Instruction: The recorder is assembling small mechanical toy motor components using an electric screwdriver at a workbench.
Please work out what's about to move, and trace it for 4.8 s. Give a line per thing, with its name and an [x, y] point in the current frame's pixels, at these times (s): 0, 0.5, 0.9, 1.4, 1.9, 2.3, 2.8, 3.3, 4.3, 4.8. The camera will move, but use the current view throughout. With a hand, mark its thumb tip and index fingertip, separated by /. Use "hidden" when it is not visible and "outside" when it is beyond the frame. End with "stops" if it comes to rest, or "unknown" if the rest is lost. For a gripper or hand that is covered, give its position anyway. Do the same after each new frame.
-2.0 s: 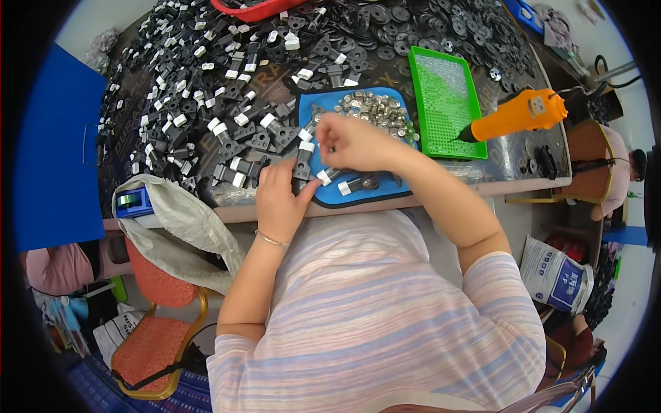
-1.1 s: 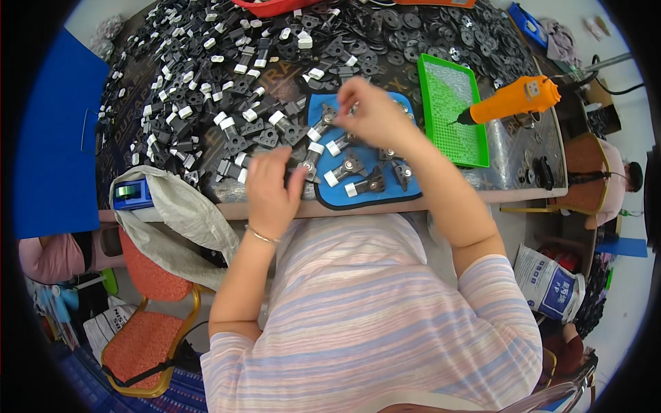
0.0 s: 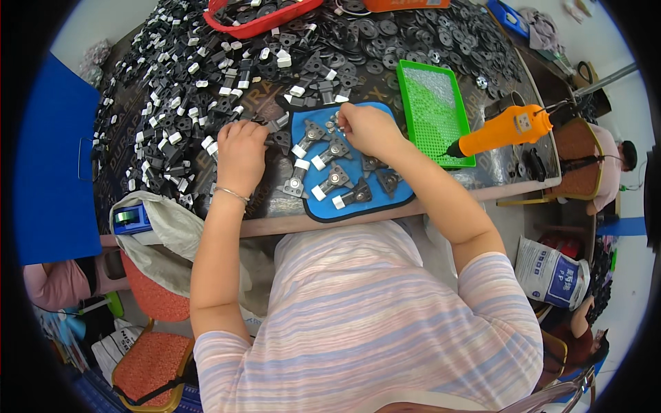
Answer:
black bracket with white tip: hidden [249, 133] [307, 157] [318, 168] [316, 155] [331, 130] [329, 148] [306, 157] [332, 152] [332, 152]
black bracket with white tip: [389, 181] [389, 181] [389, 181] [389, 181] [389, 181] [389, 181] [389, 181] [389, 181] [401, 181] [423, 171]
small silver metal cap: hidden hidden [316, 153] [328, 161] [319, 150] [330, 126] [328, 145] [305, 157] [332, 148] [332, 148]
left hand: [260, 144]/[266, 132] [259, 145]/[242, 143] [314, 170]/[297, 166] [323, 178]/[310, 173] [323, 167]/[306, 163] [336, 145]/[321, 140] [329, 162]/[319, 154] [306, 174]/[293, 167] [395, 192]/[391, 185] [415, 181]/[413, 174]
right hand: [352, 130]/[347, 122] [352, 132]/[348, 125] [327, 154]/[334, 133] [333, 161]/[344, 137] [380, 119]/[389, 107] [397, 145]/[395, 131] [425, 133]/[422, 124] [402, 147]/[396, 136] [432, 177]/[439, 168] [466, 134]/[487, 120]

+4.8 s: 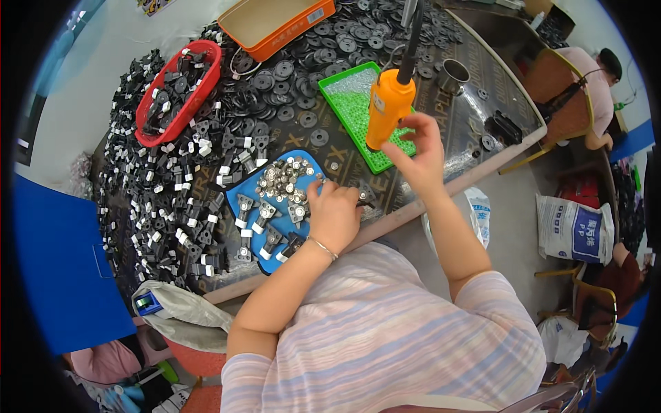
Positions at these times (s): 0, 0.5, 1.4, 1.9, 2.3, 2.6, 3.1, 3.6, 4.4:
round black plastic disc: hidden hidden hidden [329, 159] [360, 199] [363, 200] [363, 199] [369, 195] [371, 198]
left hand: [359, 209]/[353, 205] [324, 150]/[312, 138] [326, 164]/[338, 140] [336, 173]/[330, 153] [366, 211]/[358, 189] [367, 211]/[359, 189] [365, 214]/[362, 183] [352, 206]/[358, 175] [376, 210]/[367, 185]
right hand: [381, 148]/[404, 118] [404, 166]/[418, 151] [405, 164]/[417, 151] [407, 162]/[417, 150] [405, 165]/[416, 152] [406, 164]/[416, 153] [407, 166]/[416, 155] [355, 148]/[383, 87] [353, 125]/[365, 104]

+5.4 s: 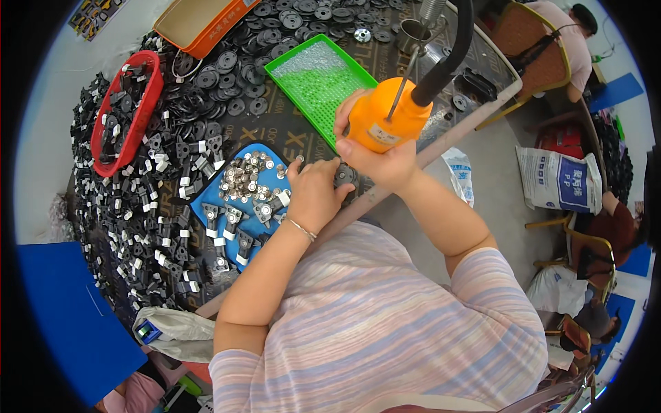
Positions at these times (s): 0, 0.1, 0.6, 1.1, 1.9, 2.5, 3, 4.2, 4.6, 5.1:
orange electric screwdriver: [384, 117] [379, 122] [374, 123] [355, 121] [371, 88] [372, 87] [410, 121] [414, 105] [404, 76] [385, 83]
right hand: [336, 146]/[345, 119] [332, 151]/[340, 124] [328, 153]/[334, 129] [323, 158]/[325, 128] [333, 110]/[342, 89] [333, 109]/[342, 89] [360, 148]/[367, 121] [360, 143]/[358, 113] [361, 90]/[372, 71] [344, 101]/[353, 80]

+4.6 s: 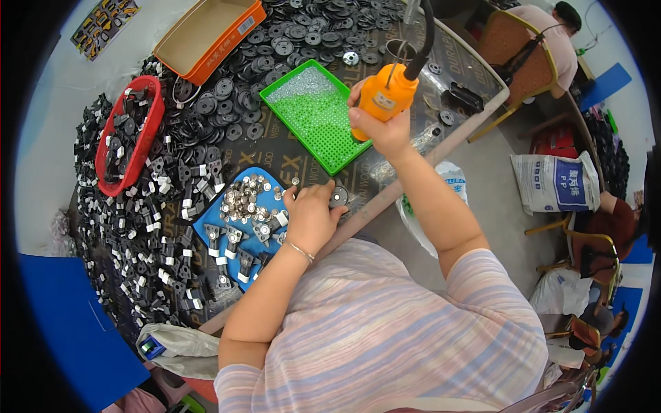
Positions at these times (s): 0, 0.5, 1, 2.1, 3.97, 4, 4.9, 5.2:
orange electric screwdriver: [383, 98] [369, 106] [372, 103] [411, 106] [417, 108] [416, 108] [339, 153] [323, 161]
round black plastic disc: hidden hidden hidden hidden [289, 235] [289, 235] [301, 216] [301, 220]
left hand: [344, 209]/[332, 184] [346, 203]/[334, 179] [311, 224]/[288, 191] [271, 131]/[252, 126] [297, 248]/[286, 227] [297, 249]/[286, 227] [307, 229]/[298, 210] [308, 227]/[299, 209]
right hand: [347, 113]/[357, 94] [333, 124]/[340, 104] [333, 123]/[340, 104] [369, 119]/[375, 98] [371, 121]/[377, 98] [370, 121]/[377, 98] [279, 205]/[280, 178] [270, 213]/[270, 193]

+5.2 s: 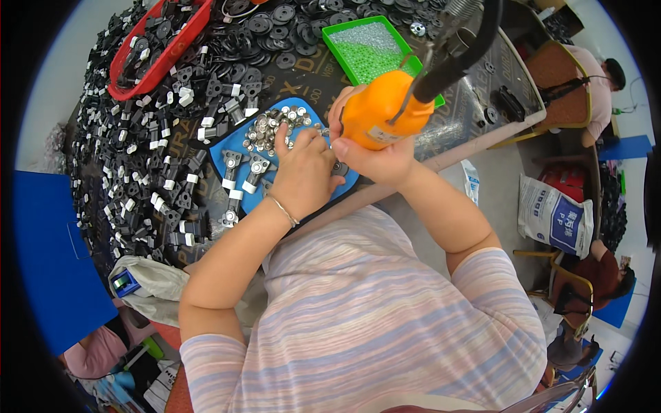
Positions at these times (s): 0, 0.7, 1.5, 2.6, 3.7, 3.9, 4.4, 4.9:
orange electric screwdriver: [384, 112] [489, 83] [470, 78] [477, 91] [418, 69] [418, 69] [445, 88] [460, 75]
black bracket with white tip: hidden [348, 145] [351, 112] stops
black bracket with white tip: [301, 167] [301, 167] [301, 167] hidden hidden hidden [315, 158] [342, 156]
round black plastic disc: [339, 167] [343, 154] [356, 116] stops
round black plastic disc: hidden hidden [274, 79] hidden [303, 162] [303, 161] [303, 162] [331, 158]
left hand: [339, 178]/[335, 156] [345, 166]/[331, 146] [276, 89]/[269, 72] [330, 137]/[334, 129] [270, 171]/[270, 150] [278, 176]/[279, 155] [304, 178]/[307, 152] [328, 176]/[331, 151]
right hand: [332, 144]/[339, 122] [453, 80]/[461, 61] [437, 68]/[450, 53] [445, 101]/[498, 100] [309, 179]/[301, 150] [310, 178]/[303, 149] [391, 131]/[427, 65] [420, 72]/[434, 49]

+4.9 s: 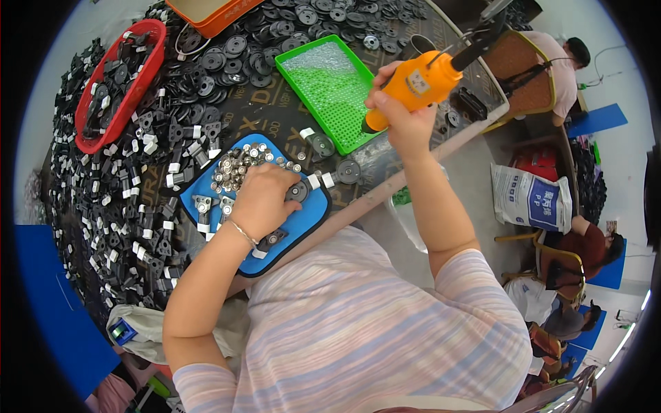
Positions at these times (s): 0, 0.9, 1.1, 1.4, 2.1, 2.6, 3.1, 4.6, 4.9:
orange electric screwdriver: [415, 88] [404, 97] [434, 119] [377, 143] [396, 126] [444, 129] [431, 112] [306, 58] [306, 58]
black bracket with white tip: [307, 186] [306, 186] [308, 185] [311, 184] [312, 181] [346, 194] stops
round black plastic disc: [296, 190] [297, 190] [297, 191] [299, 189] [299, 188] [339, 201] [339, 201] hidden hidden
left hand: [296, 207]/[296, 182] [295, 206]/[296, 179] [297, 205]/[297, 179] [298, 204]/[298, 178] [295, 204]/[297, 180] [339, 219]/[340, 190] [259, 257]/[247, 226] [291, 237]/[279, 231] [288, 238]/[277, 228]
right hand: [372, 98]/[385, 70] [365, 102]/[371, 86] [377, 128]/[385, 104] [316, 172]/[318, 143] [344, 167]/[336, 124] [415, 140]/[413, 112] [406, 117]/[409, 93] [262, 87]/[268, 76] [248, 160]/[238, 156]

